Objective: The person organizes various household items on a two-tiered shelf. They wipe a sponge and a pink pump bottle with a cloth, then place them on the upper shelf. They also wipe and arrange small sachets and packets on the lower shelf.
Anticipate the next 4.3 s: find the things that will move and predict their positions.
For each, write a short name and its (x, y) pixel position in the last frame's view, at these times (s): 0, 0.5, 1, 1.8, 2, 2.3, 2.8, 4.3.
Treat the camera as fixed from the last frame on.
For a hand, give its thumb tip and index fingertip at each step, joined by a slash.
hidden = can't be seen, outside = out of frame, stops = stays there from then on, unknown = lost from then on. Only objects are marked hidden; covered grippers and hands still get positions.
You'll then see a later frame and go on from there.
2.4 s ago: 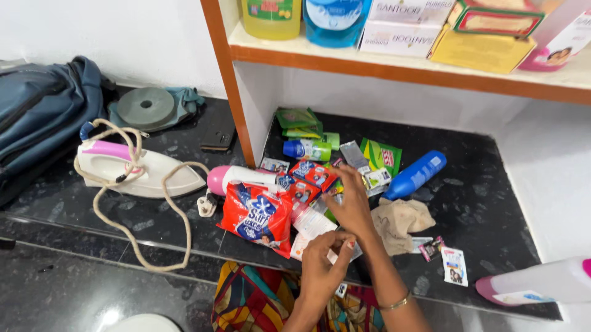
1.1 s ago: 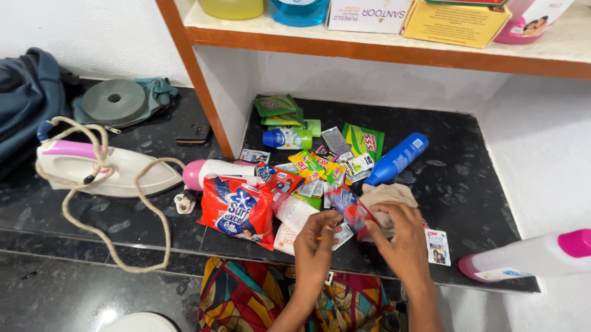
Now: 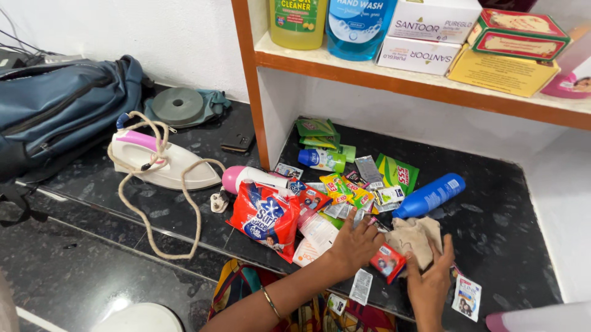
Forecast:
red Surf Excel detergent bar: (385, 261) (368, 230) (361, 229) (362, 235) (359, 241) (360, 244) (380, 244) (353, 248)
beige cloth: (416, 239) (430, 255) (341, 253) (359, 238) (367, 238) (368, 232) (404, 251) (380, 239)
left hand: (369, 259)/(377, 236) (374, 254)/(351, 219) (349, 270)/(339, 222) (347, 251)/(340, 221) (346, 254)/(347, 234) (345, 258)/(354, 242) (382, 282)/(365, 228) (341, 257)/(339, 237)
right hand: (408, 253)/(448, 238) (447, 260)/(485, 266) (348, 268)/(344, 258) (364, 252)/(359, 243) (376, 246)/(369, 235) (369, 257)/(363, 242) (388, 246)/(396, 243) (383, 239)/(384, 217)

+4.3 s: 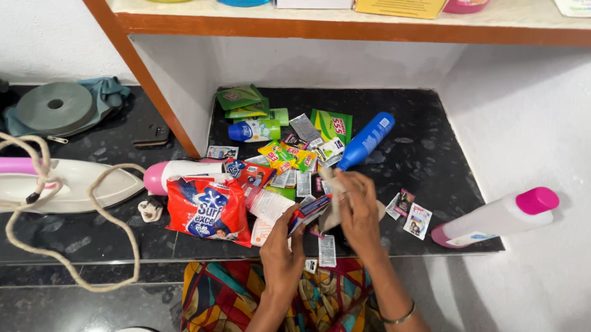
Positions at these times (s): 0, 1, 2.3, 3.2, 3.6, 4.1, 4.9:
red Surf Excel detergent bar: (310, 212) (270, 227) (283, 202) (260, 224) (264, 234) (281, 232) (296, 206)
beige cloth: (334, 198) (310, 220) (308, 207) (297, 217) (295, 228) (314, 218) (331, 206)
left hand: (300, 224)/(294, 205) (278, 249)/(249, 210) (286, 226)/(263, 186) (275, 233)/(247, 206) (281, 232)/(265, 213) (307, 233)/(282, 204) (294, 216)/(300, 210)
right hand: (338, 196)/(336, 173) (295, 220)/(295, 207) (295, 241)/(284, 222) (305, 241)/(290, 211) (296, 239)/(284, 209) (306, 229)/(308, 210) (313, 213)/(327, 206)

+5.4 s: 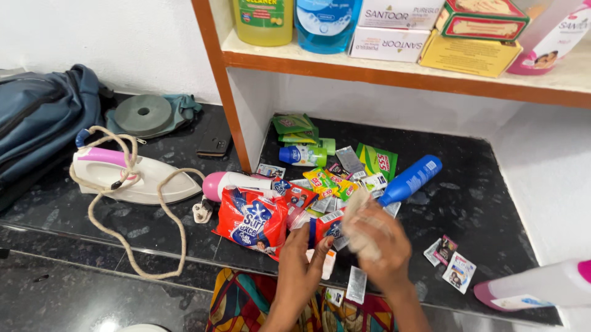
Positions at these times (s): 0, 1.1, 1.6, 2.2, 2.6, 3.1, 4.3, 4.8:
red Surf Excel detergent bar: (329, 227) (342, 224) (324, 221) (326, 236) (322, 242) (326, 244) (354, 242) (360, 226)
beige cloth: (362, 224) (372, 254) (378, 233) (355, 225) (346, 230) (348, 234) (380, 245) (360, 273)
left hand: (331, 238)/(316, 231) (344, 257)/(315, 217) (313, 236)/(304, 212) (331, 244)/(321, 217) (336, 244)/(321, 216) (340, 247)/(331, 236) (357, 269)/(339, 229) (351, 259)/(340, 218)
right hand: (354, 235)/(354, 220) (350, 247)/(356, 225) (362, 230)/(381, 211) (351, 249)/(347, 215) (337, 250)/(334, 223) (336, 244)/(338, 225) (363, 242)/(366, 227) (342, 272)/(342, 262)

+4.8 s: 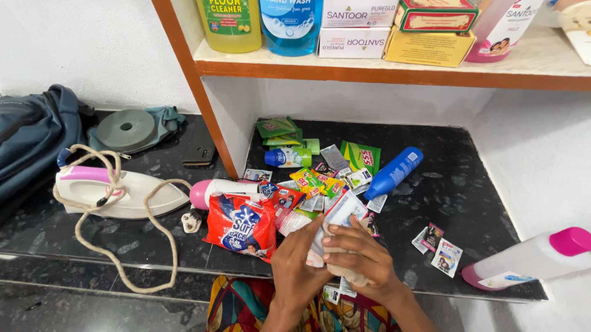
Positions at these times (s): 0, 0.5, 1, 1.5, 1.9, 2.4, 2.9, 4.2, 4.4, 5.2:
red Surf Excel detergent bar: (342, 221) (340, 224) (333, 237) (323, 232) (317, 252) (283, 240) (329, 240) (337, 235) (340, 233) (419, 170)
beige cloth: (345, 267) (345, 258) (346, 254) (352, 238) (343, 249) (309, 250) (379, 231) (350, 203) (418, 191) (418, 191)
left hand: (336, 255)/(321, 215) (336, 261)/(322, 220) (338, 262)/(324, 222) (327, 244)/(313, 223) (327, 260)/(314, 243) (288, 225)/(296, 225) (317, 228)/(325, 227) (331, 231)/(327, 221) (352, 252)/(329, 215) (432, 191)/(415, 150)
right hand: (329, 269)/(327, 258) (338, 262)/(328, 242) (330, 249)/(331, 236) (343, 237)/(338, 221) (343, 252)/(330, 229) (305, 252)/(304, 236) (343, 238)/(342, 226) (353, 241)/(348, 224) (364, 238)/(359, 225) (426, 186)/(434, 169)

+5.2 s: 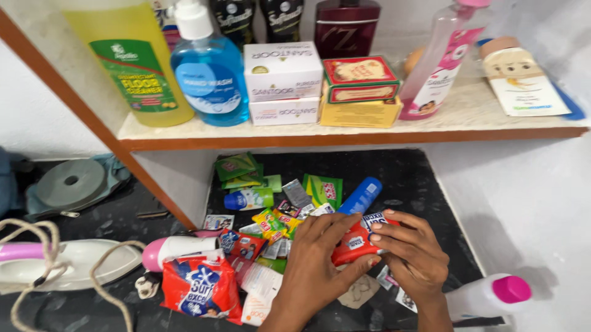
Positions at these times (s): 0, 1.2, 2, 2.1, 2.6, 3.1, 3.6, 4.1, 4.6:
red Surf Excel detergent bar: (362, 237) (465, 123) (462, 125) (459, 125) (448, 127) (446, 124) (449, 105) (437, 111) (437, 104)
pink Santoor pump bottle: (438, 66) (438, 66) (461, 38) (459, 37) (432, 46) (435, 33) (426, 31) stops
left hand: (374, 264)/(356, 218) (460, 127)/(462, 111) (468, 66)/outside (464, 60)/outside (426, 51)/outside (426, 38)/outside (485, 127)/(497, 94) (450, 156)/(467, 127) (435, 159)/(476, 121)
right hand: (373, 247)/(376, 235) (460, 146)/(479, 133) (450, 141)/(462, 124) (449, 143)/(461, 125) (449, 138)/(462, 123) (445, 138)/(456, 119) (433, 144)/(468, 105) (462, 131)/(472, 126) (496, 121)/(504, 100)

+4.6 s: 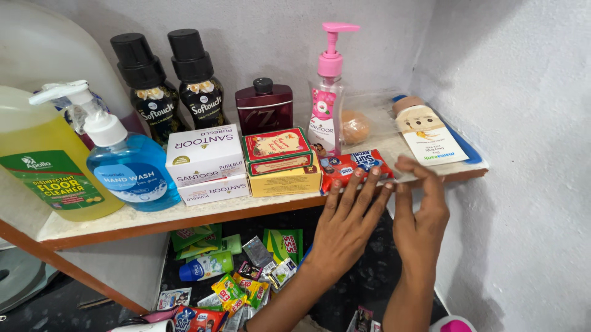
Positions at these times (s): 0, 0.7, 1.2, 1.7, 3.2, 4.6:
red Surf Excel detergent bar: (355, 169) (337, 172) (337, 173) (353, 169) hidden (352, 169)
beige cloth: (299, 330) (299, 330) (299, 330) (299, 330) outside outside
left hand: (363, 216)/(386, 183) (348, 256)/(370, 199) (348, 254)/(373, 203) (354, 278)/(366, 207) outside outside
right hand: (399, 185)/(401, 166) (331, 136)/(339, 106) (336, 133)/(338, 116) (367, 169)/(377, 157) outside outside/(205, 313)

